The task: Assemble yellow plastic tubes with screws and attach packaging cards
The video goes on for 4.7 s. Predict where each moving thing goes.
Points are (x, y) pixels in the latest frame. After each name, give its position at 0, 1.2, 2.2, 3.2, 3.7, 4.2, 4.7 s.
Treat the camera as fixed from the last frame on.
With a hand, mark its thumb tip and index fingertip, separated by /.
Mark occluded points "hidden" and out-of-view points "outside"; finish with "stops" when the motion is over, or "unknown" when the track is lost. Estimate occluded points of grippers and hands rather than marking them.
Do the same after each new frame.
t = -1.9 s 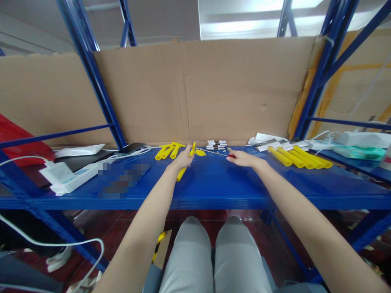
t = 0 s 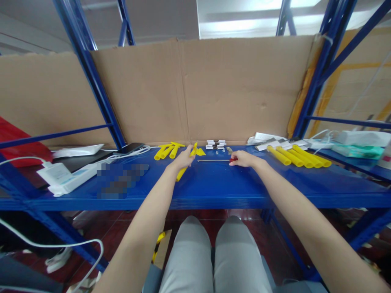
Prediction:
yellow T-shaped scraper handle: (187, 161) (192, 162) (191, 162) (207, 156) (213, 155) (216, 155) (201, 151)
left hand: (194, 156)/(194, 148) (199, 157)/(201, 150) (199, 155)/(199, 147) (213, 148)/(218, 147) (216, 149)/(222, 149) (219, 148)/(225, 148) (206, 145)/(208, 136)
right hand: (230, 164)/(231, 163) (203, 148)/(201, 150) (227, 149)/(225, 150) (230, 148)/(231, 150) (235, 147)/(234, 148) (235, 149)/(233, 150) (231, 148)/(230, 151)

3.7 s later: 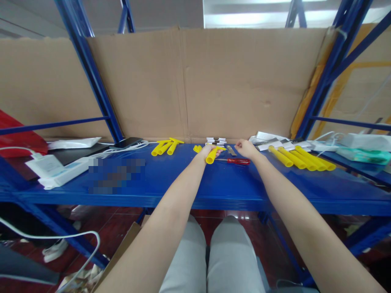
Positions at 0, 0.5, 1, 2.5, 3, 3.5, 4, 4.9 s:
yellow T-shaped scraper handle: (213, 154) (215, 154) (199, 148) (205, 157) (204, 157) (203, 157) (198, 151) (193, 148)
yellow plastic clamp plate: hidden hidden hidden (221, 150) (222, 149) (223, 147) (236, 141) (241, 143)
metal scraper blade: hidden hidden hidden hidden (221, 155) (221, 153) (208, 141) (202, 136)
left hand: (216, 147)/(222, 147) (218, 147)/(225, 146) (205, 143)/(208, 133) (210, 156)/(217, 153) (210, 157)/(218, 152) (210, 156)/(219, 152) (200, 150)/(207, 143) (196, 148)/(201, 139)
right hand: (236, 146)/(234, 147) (236, 148)/(234, 149) (231, 147)/(230, 150) (223, 152)/(221, 148) (224, 150)/(221, 147) (224, 148)/(222, 144) (237, 141)/(233, 138) (238, 140)/(241, 139)

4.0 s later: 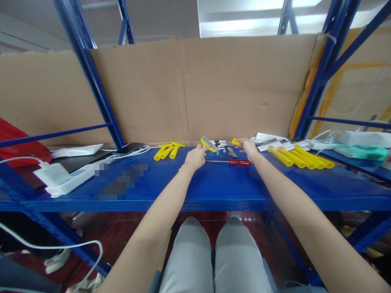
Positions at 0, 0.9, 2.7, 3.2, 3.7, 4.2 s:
yellow T-shaped scraper handle: (199, 154) (195, 151) (190, 149) (191, 150) (192, 154) (196, 156)
yellow plastic clamp plate: (236, 142) (241, 145) hidden (200, 152) (203, 153) (206, 151)
metal scraper blade: (209, 143) (203, 139) (195, 136) (198, 138) (200, 145) hidden
left hand: (202, 153)/(208, 145) (198, 151)/(202, 142) (194, 149)/(195, 137) (194, 149)/(197, 139) (196, 155)/(201, 147) (199, 156)/(206, 149)

